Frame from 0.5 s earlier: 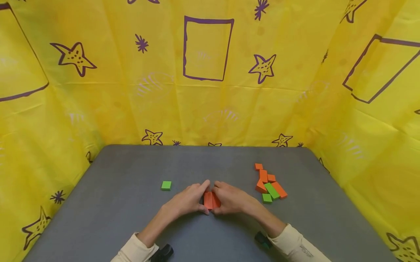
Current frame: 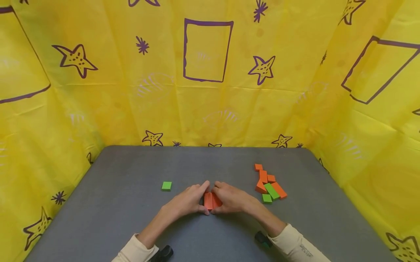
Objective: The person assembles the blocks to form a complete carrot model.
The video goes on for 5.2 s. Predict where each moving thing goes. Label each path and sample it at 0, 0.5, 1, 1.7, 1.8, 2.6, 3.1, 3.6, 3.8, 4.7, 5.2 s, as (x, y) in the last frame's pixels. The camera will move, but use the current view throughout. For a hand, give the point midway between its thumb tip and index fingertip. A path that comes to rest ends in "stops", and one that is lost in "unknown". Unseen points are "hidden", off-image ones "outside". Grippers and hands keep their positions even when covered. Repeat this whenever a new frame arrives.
orange rectangular block: (280, 190) (282, 192) (285, 194) (255, 191) (241, 196) (224, 197) stops
orange square block: (259, 167) (259, 167) (259, 167) (259, 167) (259, 167) (259, 167) (259, 167) (259, 167) (259, 167) (246, 173) (245, 173)
left hand: (207, 205) (210, 205) (210, 215) (210, 211) (210, 212) (210, 209) (209, 207) (207, 208) (208, 208) (209, 206) (209, 205)
right hand: (209, 206) (243, 188) (280, 197) (252, 195) (239, 199) (218, 203) (217, 201) (234, 173) (251, 162) (244, 178) (243, 177)

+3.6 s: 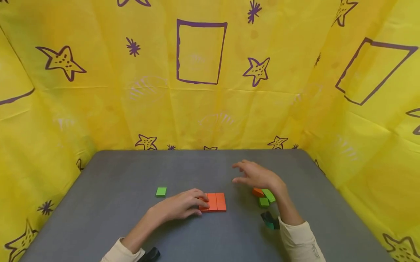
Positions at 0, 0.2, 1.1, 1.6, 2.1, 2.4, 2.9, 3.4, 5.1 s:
orange square block: (255, 170) (255, 170) (242, 176) (242, 177) (231, 187) (214, 211) (210, 216) stops
right hand: (230, 177) (247, 165) (240, 181) (239, 181) (229, 191) (212, 214) (209, 217) (206, 215) (246, 181)

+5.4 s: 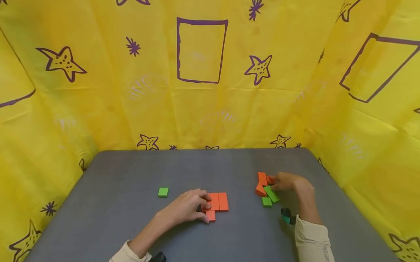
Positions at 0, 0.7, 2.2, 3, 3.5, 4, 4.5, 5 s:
orange square block: (270, 180) hidden (222, 213) (219, 214) stops
orange rectangular block: (262, 178) (262, 178) (262, 178) (262, 178) (262, 178) (261, 179) (261, 176) (261, 170)
right hand: (270, 186) (278, 189) (219, 216) (215, 215) (226, 192) (258, 186) (259, 180) (263, 175)

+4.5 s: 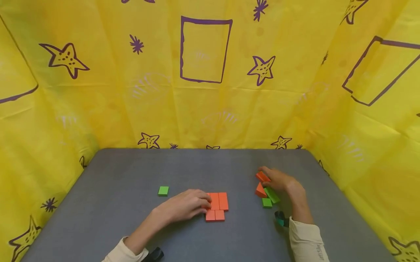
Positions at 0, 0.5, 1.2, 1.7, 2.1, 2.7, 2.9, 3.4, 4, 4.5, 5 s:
orange rectangular block: (262, 177) (262, 170) (220, 224) (215, 226) stops
orange triangular block: (261, 190) (261, 190) (261, 190) (261, 190) (261, 190) (261, 190) (261, 190) (261, 190) (261, 190) (255, 189) (251, 188)
left hand: (206, 213) (206, 213) (207, 212) (207, 211) (205, 213) (204, 218) (204, 218) (204, 218) (205, 222) stops
right hand: (260, 180) (264, 175) (226, 223) (215, 230) (214, 228) (212, 227) (213, 227) (213, 226) (212, 223) (252, 187) (248, 187)

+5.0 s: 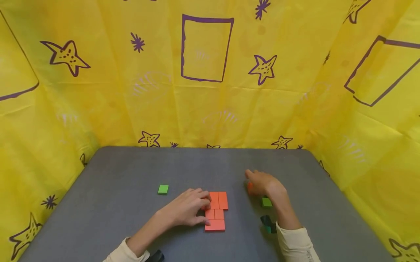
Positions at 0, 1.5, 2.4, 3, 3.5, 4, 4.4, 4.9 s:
orange triangular block: (251, 188) (211, 235) (211, 232) (210, 232) (215, 234) stops
right hand: (248, 187) (212, 237) (213, 240) (212, 241) (226, 213) (269, 196) (273, 192) (274, 192)

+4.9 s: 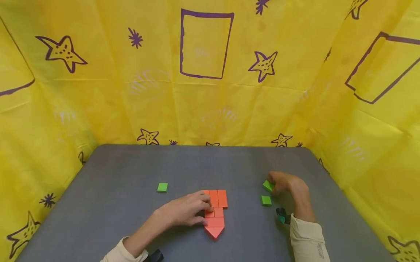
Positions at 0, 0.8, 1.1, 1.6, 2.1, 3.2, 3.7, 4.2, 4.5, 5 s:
green rectangular block: (268, 186) (215, 184) (213, 186) stops
green square block: (266, 200) (266, 200) (266, 200) (266, 200) (266, 200) (265, 201) (260, 192) (235, 179) (225, 182) (224, 182)
right hand: (274, 191) (214, 187) (214, 190) (214, 192) (213, 194) (261, 201) (261, 197) (235, 180) (225, 183) (225, 184)

